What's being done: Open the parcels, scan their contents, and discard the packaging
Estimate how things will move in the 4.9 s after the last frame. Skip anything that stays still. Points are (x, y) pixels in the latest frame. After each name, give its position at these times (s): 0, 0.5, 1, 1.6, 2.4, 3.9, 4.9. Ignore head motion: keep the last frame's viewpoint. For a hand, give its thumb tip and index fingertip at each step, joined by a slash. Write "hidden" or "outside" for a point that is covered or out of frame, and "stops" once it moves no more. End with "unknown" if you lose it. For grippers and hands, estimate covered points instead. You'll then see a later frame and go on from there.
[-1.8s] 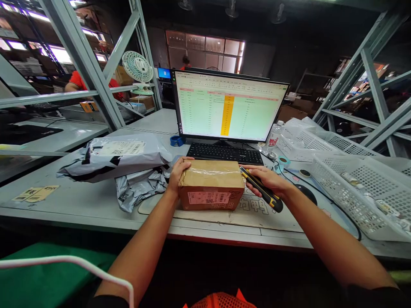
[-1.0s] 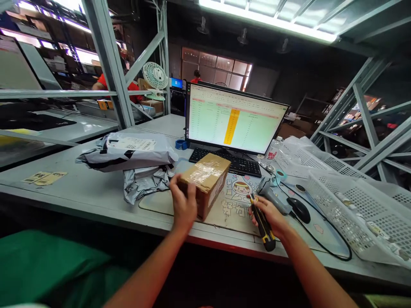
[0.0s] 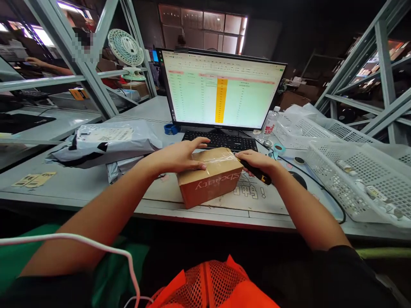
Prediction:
yellow and black utility knife: (256, 172) (259, 178) (274, 196) (189, 155) (235, 167) (258, 191) (258, 191)
left hand: (206, 171)/(209, 147) (202, 186)/(204, 159) (201, 185)/(205, 158) (208, 184)/(211, 171) (211, 185)/(212, 175) (218, 184)/(211, 176) (202, 214)/(206, 195)
right hand: (232, 155)/(238, 164) (234, 159)/(241, 170) (248, 176)/(259, 185) (184, 157)/(193, 158) (231, 167)/(238, 169) (218, 140)/(222, 146) (216, 143)/(225, 153)

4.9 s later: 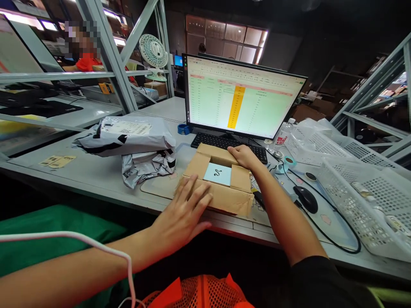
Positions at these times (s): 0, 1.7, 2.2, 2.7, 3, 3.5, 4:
brown cardboard box: (217, 180) outside hidden hidden hidden hidden hidden
pale blue and pink product box: (218, 174) hidden hidden (212, 168) (204, 179) (216, 200) (216, 201)
grey barcode scanner: (282, 184) (282, 184) (282, 184) (282, 184) (273, 177) (275, 168) (267, 170)
right hand: (227, 147)/(236, 158) outside unknown

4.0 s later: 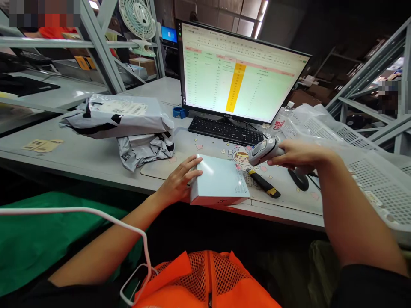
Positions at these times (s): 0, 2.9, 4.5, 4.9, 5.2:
grey barcode scanner: (266, 151) (266, 166) stops
grey mailer bag with red print: (119, 116) hidden (124, 125) (207, 166) (207, 165)
right hand: (269, 157)/(273, 151) (292, 174)/(292, 169) (289, 176)/(288, 169) (292, 173)/(293, 166) (269, 167)/(273, 160)

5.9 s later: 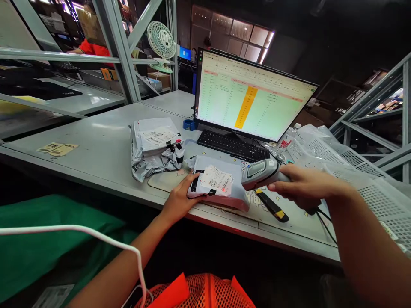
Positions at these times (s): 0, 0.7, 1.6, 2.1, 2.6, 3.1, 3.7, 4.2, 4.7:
yellow and black utility knife: (272, 205) (272, 205) (272, 205) (275, 197) (247, 187) (270, 194) (276, 204) stops
grey barcode scanner: (265, 174) (278, 184) (279, 186) stops
grey mailer bag with red print: (218, 183) (218, 183) (215, 180) (218, 176) (220, 175) (212, 180) (207, 186) (204, 188) (206, 189)
left hand: (205, 195)/(200, 175) (203, 195)/(204, 178) (196, 189)/(199, 180) (203, 151)/(197, 163) (213, 153)/(205, 162) (206, 157)/(204, 160) (215, 162)/(209, 163) (218, 161)/(213, 164) (218, 172)/(215, 163)
right hand: (268, 188)/(272, 189) (275, 168)/(280, 171) (252, 160)/(251, 156) (276, 201)/(273, 191) (250, 191)/(244, 181) (264, 193)/(263, 184) (215, 169)/(214, 169) (215, 191)/(223, 198) (213, 190)/(215, 182)

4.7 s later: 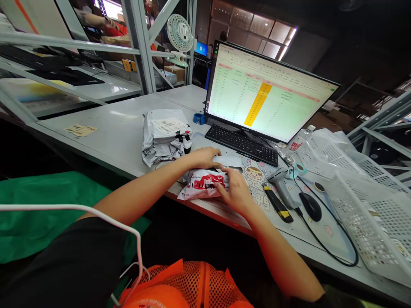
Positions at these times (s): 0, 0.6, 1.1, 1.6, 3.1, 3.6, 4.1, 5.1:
yellow and black utility knife: (277, 204) (277, 204) (277, 204) (277, 204) (277, 204) (277, 204) (269, 190) (265, 191)
grey mailer bag with red print: (209, 181) (211, 186) (219, 189) (237, 210) hidden hidden hidden hidden
clear plastic bag with black print: hidden (228, 178) (234, 179) (234, 238) (196, 144) (234, 197) (221, 182) (223, 182)
pale blue and pink product box: hidden hidden hidden (234, 231) (194, 150) (237, 193) (224, 178) (226, 177)
left hand: (222, 166)/(220, 157) (219, 154)/(212, 158) (231, 163)/(233, 161) (215, 192)/(205, 201) (177, 174)/(155, 158) (224, 223)/(228, 202) (201, 189)/(208, 161) (215, 171)/(215, 155)
right hand: (216, 182)/(218, 174) (225, 223)/(220, 209) (249, 184)/(248, 181) (266, 220)/(261, 206) unknown

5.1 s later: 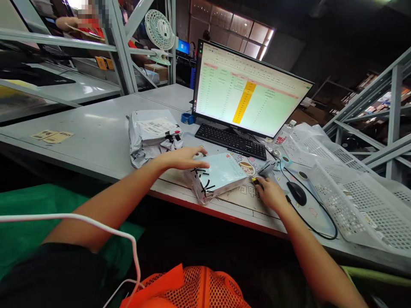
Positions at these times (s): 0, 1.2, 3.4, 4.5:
yellow and black utility knife: (257, 183) (264, 193) stops
clear plastic bag with black print: (217, 178) (212, 191) hidden hidden
pale blue and pink product box: (220, 174) (210, 171) (219, 152) (219, 151)
left hand: (209, 169)/(207, 153) (210, 148)/(211, 144) (207, 157)/(199, 153) (215, 165)/(200, 156)
right hand: (258, 185)/(256, 178) (237, 189)/(233, 189) (356, 208)/(342, 200) (262, 174)/(263, 172)

